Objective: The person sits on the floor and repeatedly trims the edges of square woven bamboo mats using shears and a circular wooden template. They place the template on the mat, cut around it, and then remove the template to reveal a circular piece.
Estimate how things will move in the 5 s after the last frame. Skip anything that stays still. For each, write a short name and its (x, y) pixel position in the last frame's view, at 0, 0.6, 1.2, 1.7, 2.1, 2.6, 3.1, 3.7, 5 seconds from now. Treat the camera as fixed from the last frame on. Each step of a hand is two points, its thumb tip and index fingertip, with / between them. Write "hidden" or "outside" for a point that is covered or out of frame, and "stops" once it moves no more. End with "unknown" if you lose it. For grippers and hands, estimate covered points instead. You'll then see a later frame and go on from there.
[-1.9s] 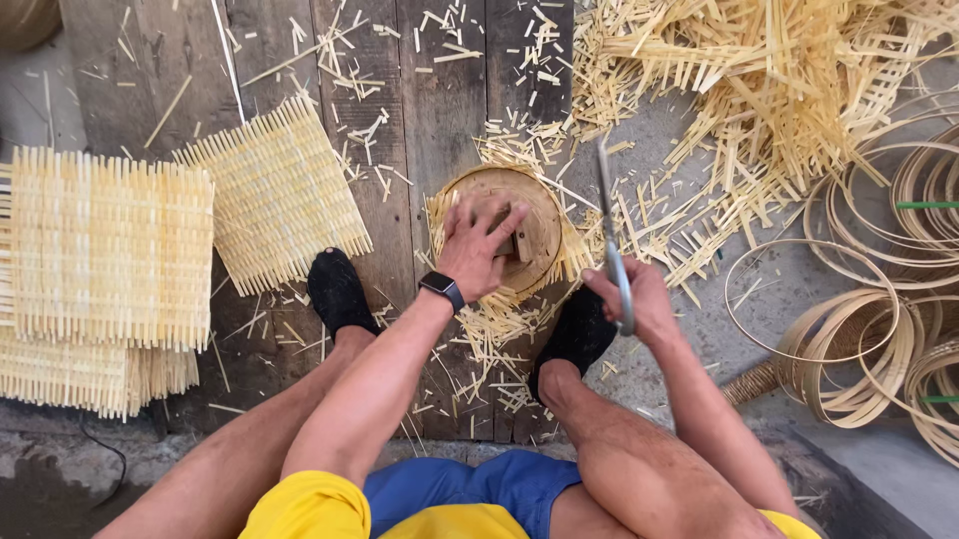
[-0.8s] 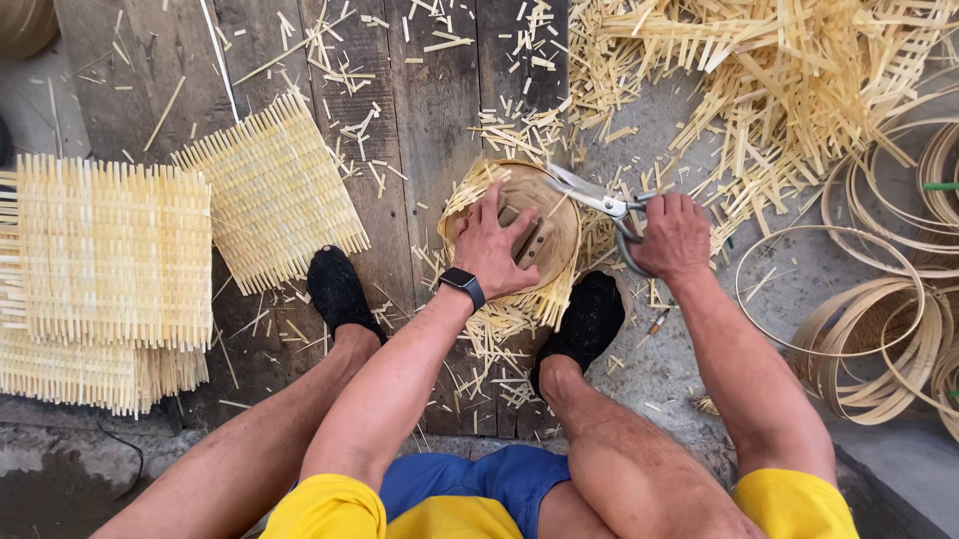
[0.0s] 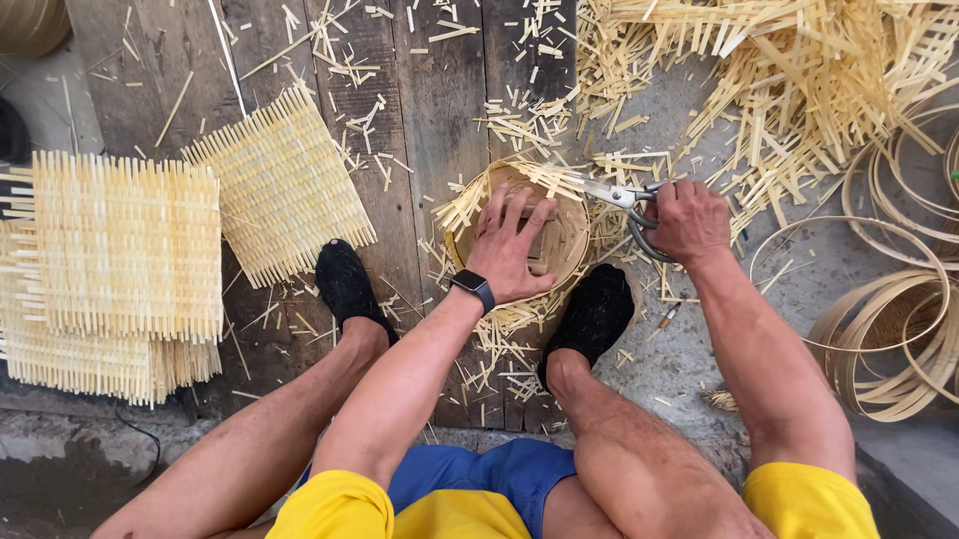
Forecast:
metal shears: (622, 196) (597, 187) (595, 195) (594, 194) (579, 190) (596, 193) (612, 204) (625, 177) (709, 148)
round wooden template with handle: (523, 232) (519, 234) (511, 236) (504, 231) (503, 236) (505, 228) (506, 229) (506, 231) (526, 255)
round rimmed woven bamboo piece: (520, 234) (516, 236) (509, 236) (504, 231) (503, 235) (505, 228) (506, 229) (506, 231) (526, 255)
left hand: (550, 279)/(553, 202) (534, 265)/(528, 197) (509, 274)/(548, 214) (524, 269)/(549, 224) (517, 273)/(551, 233) (530, 261)/(510, 195) (517, 272)/(538, 210) (494, 276)/(539, 224) (549, 195)/(541, 185)
right hand: (652, 209)/(668, 202) (611, 214)/(643, 186) (631, 200)/(645, 190) (630, 202)/(658, 201) (620, 187)/(636, 191) (632, 197)/(642, 196) (641, 203)/(658, 206) (650, 199)/(672, 197) (576, 236)/(585, 239)

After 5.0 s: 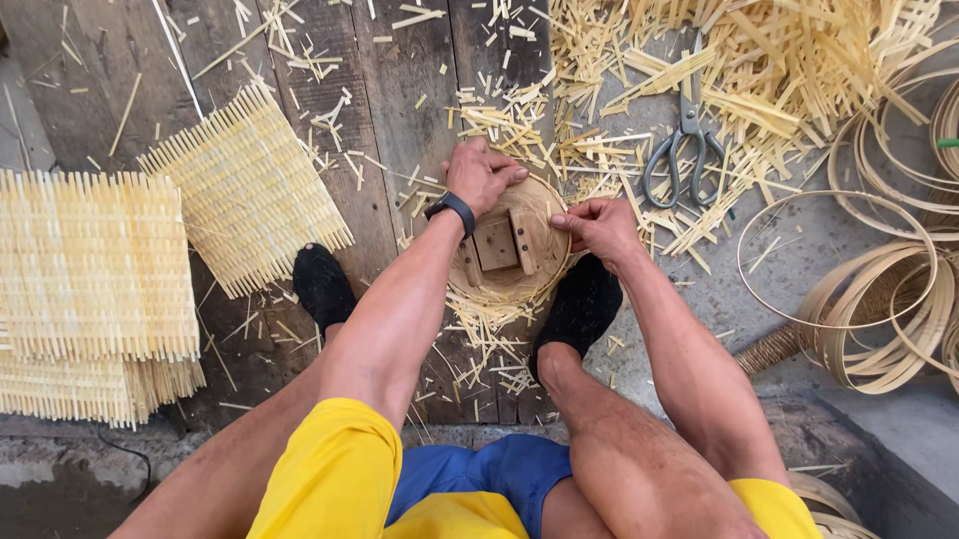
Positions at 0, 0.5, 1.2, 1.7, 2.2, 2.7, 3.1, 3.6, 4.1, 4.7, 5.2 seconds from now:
round wooden template with handle: (505, 240) (496, 230) (504, 209) (495, 200) (544, 190) (569, 207) (625, 213) (509, 212) (558, 226) hidden hidden
round rimmed woven bamboo piece: (505, 240) (496, 231) (506, 214) (492, 202) (537, 172) (466, 205) outside hidden hidden hidden hidden
woven bamboo mat: (247, 190) (247, 190) (247, 190) (247, 190) (247, 190) (247, 190) (247, 190) (244, 202) (190, 1) (453, 214) (463, 201)
left hand: (525, 176)/(517, 166) (444, 160)/(442, 161) (450, 244)/(462, 242) (454, 238)/(456, 229) (515, 201)/(516, 164) (413, 179)/(418, 186) (351, 121)/(355, 115) (349, 192)/(289, 182) (312, 145)/(265, 83) (458, 314)/(477, 282) (405, 217)/(396, 199)
right hand: (555, 218)/(565, 220) (554, 226)/(565, 222) (554, 248)/(553, 249) (541, 230)/(552, 234) (516, 230)/(531, 195) (596, 241)/(580, 203) (653, 249)/(638, 208) (539, 236)/(523, 202) (591, 217)/(601, 213) (548, 218)/(552, 205) (542, 219)/(552, 209)

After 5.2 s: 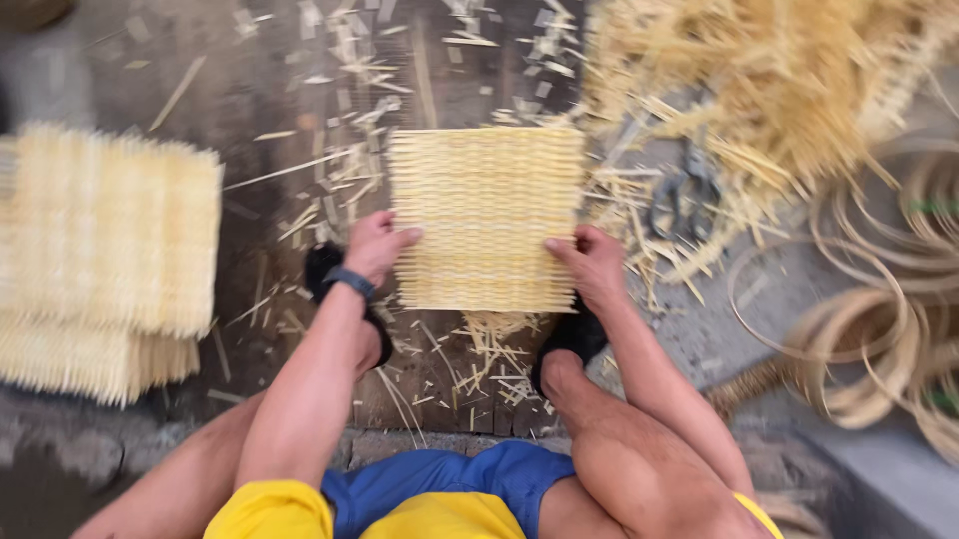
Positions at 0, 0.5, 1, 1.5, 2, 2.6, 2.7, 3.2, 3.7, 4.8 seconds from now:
thin bamboo hoop: (814, 299) (838, 292) (556, 385) (433, 319) (451, 238) (485, 243) (488, 244) (491, 235) (490, 236) (458, 222)
left hand: (417, 234)/(409, 217) (370, 204)/(318, 175) (470, 154)/(510, 158) (358, 188)/(364, 228) (381, 186)/(387, 193) (430, 229)/(428, 210) (429, 225)/(428, 206) (436, 219)/(427, 207) (434, 221)/(429, 213) (485, 159)/(486, 166)
right hand: (547, 246)/(556, 239) (739, 313)/(745, 311) (742, 355)/(718, 322) (589, 213)/(574, 169) (565, 209)/(575, 190) (572, 222)/(581, 214) (573, 222)/(583, 213) (574, 219)/(586, 208) (572, 221)/(580, 212) (488, 207)/(490, 171)

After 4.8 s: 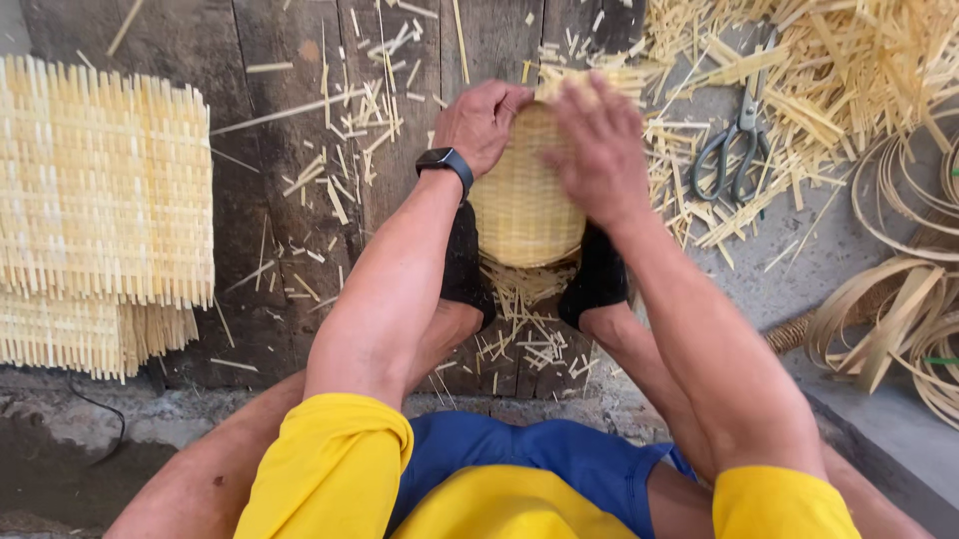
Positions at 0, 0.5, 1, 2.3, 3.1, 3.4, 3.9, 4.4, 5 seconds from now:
metal shears: (746, 117) (746, 117) (746, 117) (746, 117) (755, 255) (649, 253) (661, 210) (656, 189) (664, 188)
round wooden template with handle: hidden hidden hidden (533, 201) (558, 200) (543, 197) (561, 211) (562, 217) (555, 218)
woven bamboo mat: (524, 183) (528, 189) (528, 192) (530, 202) (552, 200) (536, 197) (557, 213) (556, 217) (549, 216)
thin bamboo hoop: (523, 183) (528, 192) (529, 195) (534, 204) (556, 202) (543, 198) (561, 215) (560, 219) (553, 218)
left hand: (529, 96)/(522, 104) (529, 97)/(512, 118) (525, 99)/(509, 126) (497, 248)/(488, 213) (577, 239)/(580, 180) (568, 233)/(521, 155) (569, 255)/(552, 164) (551, 268)/(581, 173) (568, 261)/(544, 172)
right hand: (533, 158)/(539, 113) (559, 103)/(561, 141) (573, 106)/(560, 149) (675, 198)/(704, 186) (693, 250)/(693, 262) (587, 255)/(600, 276) (638, 233)/(673, 217) (662, 195)/(677, 197) (654, 197)/(684, 189)

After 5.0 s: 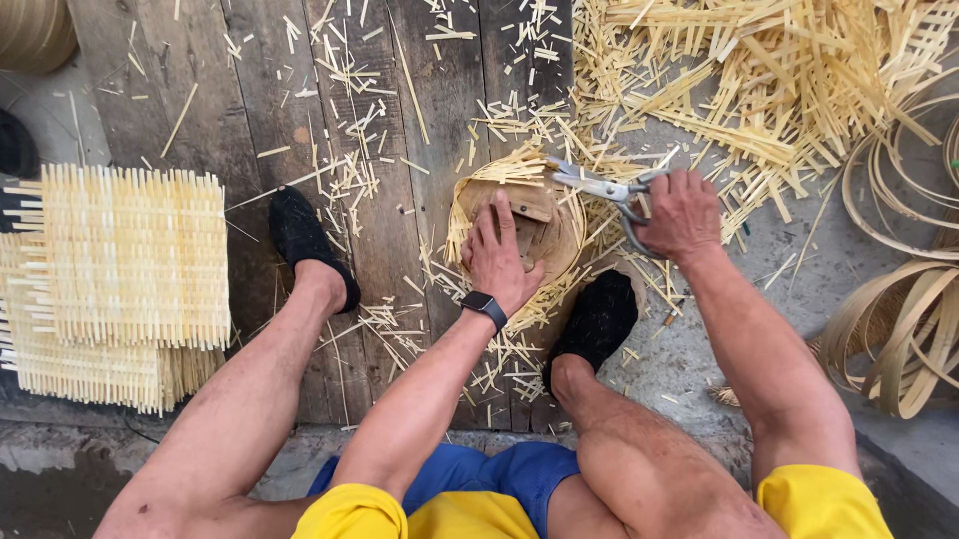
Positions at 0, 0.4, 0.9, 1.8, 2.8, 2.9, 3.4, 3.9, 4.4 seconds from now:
metal shears: (616, 192) (625, 186) (607, 180) (604, 178) (591, 190) (609, 191) (609, 191) (598, 194) (676, 152)
round wooden template with handle: (520, 229) (523, 225) (526, 227) (515, 228) (506, 232) (505, 226) (509, 230) (506, 239) (500, 239)
woven bamboo mat: (518, 229) (522, 225) (525, 227) (512, 228) (506, 232) (505, 226) (509, 230) (506, 239) (500, 239)
thin bamboo hoop: (518, 229) (522, 225) (525, 227) (514, 228) (506, 232) (505, 226) (509, 230) (506, 239) (500, 239)
left hand: (544, 269)/(498, 190) (518, 271)/(525, 188) (494, 269)/(544, 198) (536, 270)/(492, 187) (514, 281)/(522, 191) (533, 268)/(504, 187) (517, 283)/(538, 206) (550, 265)/(530, 194) (533, 256)/(534, 202)
right hand: (637, 206)/(665, 196) (650, 200)/(674, 186) (631, 195)/(655, 180) (628, 205)/(659, 175) (629, 200)/(642, 196) (644, 197)/(660, 195) (639, 198)/(657, 191) (616, 214)/(648, 190) (662, 187)/(695, 193)

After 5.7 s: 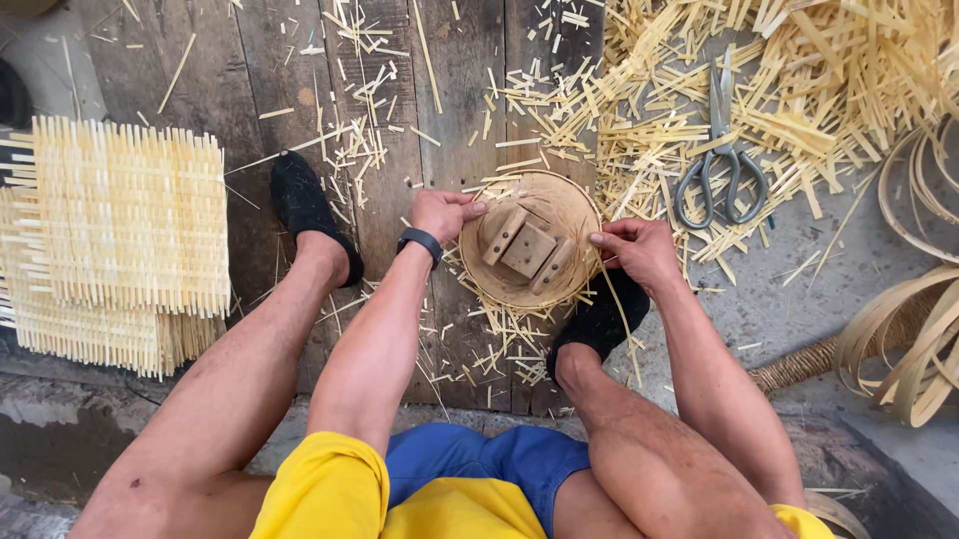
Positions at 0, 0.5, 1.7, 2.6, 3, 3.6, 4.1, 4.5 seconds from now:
round wooden template with handle: (527, 243) (519, 218) (570, 199) (656, 231) (646, 232) (497, 195) (496, 184) hidden
woven bamboo mat: (529, 241) (520, 219) (556, 188) (482, 222) outside hidden hidden hidden
thin bamboo hoop: (529, 241) (520, 219) (556, 188) (482, 222) outside hidden hidden hidden
woven bamboo mat: (130, 216) (130, 216) (130, 216) (130, 216) (130, 216) (130, 216) (42, 197) (453, 140)
left hand: (482, 207)/(472, 200) (477, 255)/(485, 255) (536, 239)/(526, 187) (427, 249)/(436, 252) (367, 101)/(373, 89) (378, 188)/(357, 163) (119, 187)/(111, 179) (437, 254)/(457, 231)
right hand: (594, 237)/(599, 232) (568, 251)/(567, 260) (536, 242)/(590, 197) (673, 267)/(672, 227) (665, 267)/(663, 232) (552, 232)/(546, 212) (582, 236)/(572, 230) (610, 198)/(573, 198)

